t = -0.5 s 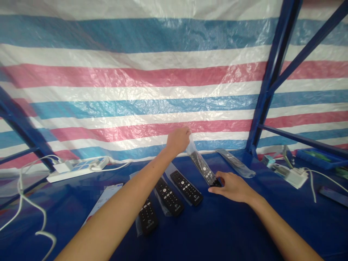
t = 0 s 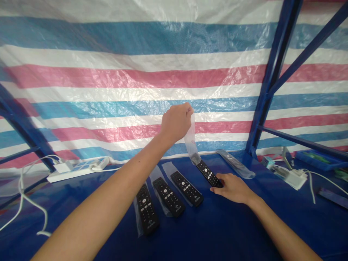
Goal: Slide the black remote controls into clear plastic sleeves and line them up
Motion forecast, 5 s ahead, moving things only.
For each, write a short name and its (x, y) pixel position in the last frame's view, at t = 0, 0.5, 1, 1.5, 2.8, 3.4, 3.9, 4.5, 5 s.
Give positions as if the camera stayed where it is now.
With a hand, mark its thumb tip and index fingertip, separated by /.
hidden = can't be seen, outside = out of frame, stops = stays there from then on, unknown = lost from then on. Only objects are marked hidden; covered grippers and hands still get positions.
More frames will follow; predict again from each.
black remote control: (208, 173) (221, 156) (200, 175) (205, 179) stops
clear plastic sleeve: (191, 139) (198, 170) (192, 177) (183, 163) stops
black remote control: (234, 162) (234, 162) (234, 162) (231, 161) (218, 171) (221, 167) (222, 165) (239, 160) (220, 168)
clear plastic sleeve: (237, 165) (237, 165) (237, 165) (232, 162) (220, 174) (221, 167) (217, 153) (215, 125) (208, 171)
left hand: (189, 111)/(190, 115) (182, 145)/(183, 148) (182, 157)/(183, 159) (184, 154)/(184, 155) (201, 157)/(201, 156) (205, 142)/(206, 143) (209, 126)/(209, 131) (193, 101)/(195, 106) (194, 152)/(196, 156)
right hand: (212, 188)/(218, 188) (222, 170)/(230, 176) (206, 190)/(214, 193) (238, 170)/(241, 173) (226, 171)/(233, 183) (228, 168)/(233, 173) (221, 182)/(228, 182) (236, 169)/(244, 176) (226, 181)/(234, 186)

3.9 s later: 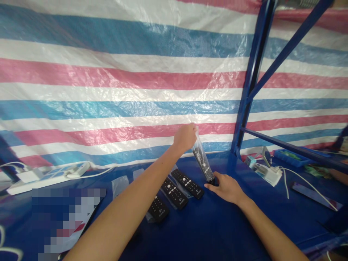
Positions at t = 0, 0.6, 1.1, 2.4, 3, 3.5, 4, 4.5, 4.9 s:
black remote control: (206, 167) (222, 161) (204, 169) (198, 175) (200, 175) (202, 172) (217, 169) (233, 185) (232, 192)
clear plastic sleeve: (201, 155) (199, 127) (195, 172) (182, 164) (183, 164) (185, 166) (190, 166) (188, 163) (188, 165)
left hand: (194, 129)/(195, 133) (177, 104)/(179, 109) (182, 154)/(183, 158) (210, 200)/(208, 196) (215, 203)/(214, 197) (211, 193)/(210, 188) (206, 184)/(207, 185) (199, 175)/(200, 177) (202, 177)/(205, 178)
right hand: (206, 183)/(213, 183) (220, 170)/(227, 176) (210, 182)/(218, 187) (209, 175)/(213, 180) (206, 181)/(212, 182) (209, 178)/(213, 181) (221, 176)/(226, 180) (240, 195)/(245, 199) (239, 203)/(245, 206)

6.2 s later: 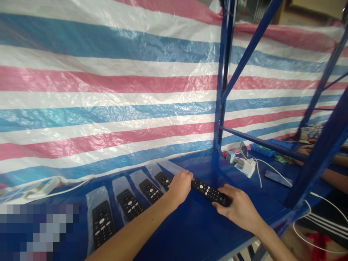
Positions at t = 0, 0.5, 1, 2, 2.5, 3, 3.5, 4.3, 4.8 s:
black remote control: (210, 192) (208, 191) (213, 182) (215, 176) (212, 174) (220, 182) (210, 187) (206, 189) (203, 189)
clear plastic sleeve: (172, 167) (174, 165) (176, 161) (188, 165) (182, 167) (181, 164) (180, 162) (177, 163) (178, 164)
left hand: (189, 177)/(191, 181) (185, 178)/(189, 177) (178, 173)/(181, 171) (183, 179)/(185, 177) (188, 182)/(191, 181) (190, 175)/(191, 177) (189, 176)/(191, 177) (181, 174)/(183, 177) (182, 178)/(185, 179)
right hand: (215, 201)/(221, 204) (212, 198)/(216, 203) (218, 190)/(221, 192) (194, 175)/(193, 179) (204, 182)/(214, 176) (225, 192)/(235, 196) (217, 197)/(224, 198) (213, 201)/(222, 202) (209, 199)/(217, 202)

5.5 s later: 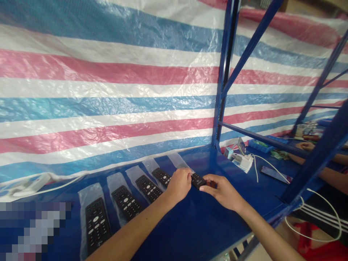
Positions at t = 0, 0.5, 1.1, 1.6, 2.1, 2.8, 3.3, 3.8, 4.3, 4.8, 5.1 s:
black remote control: (163, 178) (163, 178) (163, 178) (163, 178) (164, 179) (192, 186) (189, 194) (186, 194) (176, 190) (169, 182) (168, 181)
clear plastic sleeve: (151, 166) (151, 166) (151, 166) (151, 166) (151, 166) (151, 169) (153, 171) (157, 175) (161, 172) (172, 183) (171, 182)
black remote control: (194, 178) (188, 170) (194, 163) (199, 153) (203, 156) stops
clear plastic sleeve: (179, 162) (190, 172) (194, 164) (200, 154) (205, 157) stops
left hand: (188, 174)/(192, 179) (200, 194)/(203, 190) (211, 224)/(211, 226) (212, 224)/(210, 225) (171, 196)/(172, 196) (162, 181)/(166, 181) (166, 182)/(170, 184) (175, 190)/(182, 191) (175, 185)/(180, 191) (189, 211)/(195, 203) (161, 213)/(167, 208)
right hand: (201, 187)/(202, 187) (207, 185)/(204, 182) (197, 169)/(204, 169) (189, 166)/(198, 163) (177, 187)/(182, 186) (206, 198)/(213, 199) (208, 206)/(211, 204) (198, 205)/(204, 205) (189, 199)/(193, 201) (194, 197)/(193, 192) (174, 188)/(185, 186)

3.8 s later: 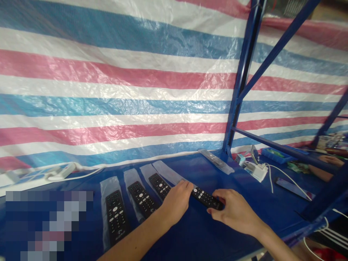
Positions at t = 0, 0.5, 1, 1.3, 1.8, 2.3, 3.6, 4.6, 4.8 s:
black remote control: (201, 195) (191, 190) (184, 182) (183, 181) (198, 166) (202, 164) stops
clear plastic sleeve: (170, 174) (175, 172) (185, 183) (184, 182) (199, 168) (204, 165) stops
black remote control: (160, 186) (160, 186) (160, 186) (160, 186) (160, 186) (160, 186) (182, 185) (192, 208) (187, 208)
clear plastic sleeve: (147, 171) (147, 171) (147, 171) (147, 171) (147, 171) (147, 171) (158, 180) (160, 175) (159, 175)
left hand: (187, 190)/(193, 192) (188, 186)/(192, 192) (201, 213)/(207, 206) (175, 211)/(180, 207) (166, 205)/(168, 202) (165, 209)/(164, 205) (167, 201)/(169, 201) (166, 195)/(173, 196) (169, 195)/(175, 196)
right hand: (210, 208)/(216, 209) (202, 201)/(205, 203) (206, 200)/(205, 195) (187, 188)/(197, 188) (200, 170)/(207, 172) (185, 177)/(192, 175) (191, 195)/(200, 198) (205, 219)/(211, 219) (198, 219)/(204, 220)

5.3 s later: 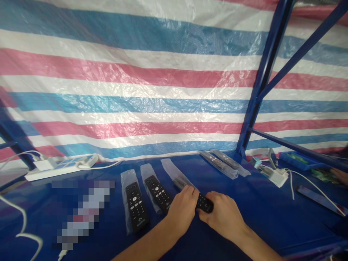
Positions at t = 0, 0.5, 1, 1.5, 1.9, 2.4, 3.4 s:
black remote control: (197, 198) (186, 186) (182, 183) (182, 180) (202, 163) (204, 166) (204, 166)
clear plastic sleeve: (176, 175) (177, 175) (183, 184) (182, 182) (203, 165) (206, 169) (206, 169)
black remote control: (159, 194) (159, 194) (159, 194) (159, 194) (159, 194) (153, 193) (180, 217)
clear plastic sleeve: (147, 172) (147, 172) (147, 172) (147, 172) (147, 172) (147, 172) (150, 180)
left hand: (192, 196)/(196, 198) (189, 190)/(193, 195) (198, 209)/(203, 211) (162, 209)/(162, 205) (161, 212)/(162, 212) (151, 213)/(158, 214) (157, 196)/(161, 202)
right hand: (202, 207)/(208, 209) (201, 203)/(204, 206) (207, 199)/(206, 199) (186, 188)/(194, 188) (206, 168)/(214, 168) (159, 211)/(171, 205) (202, 232)/(203, 230)

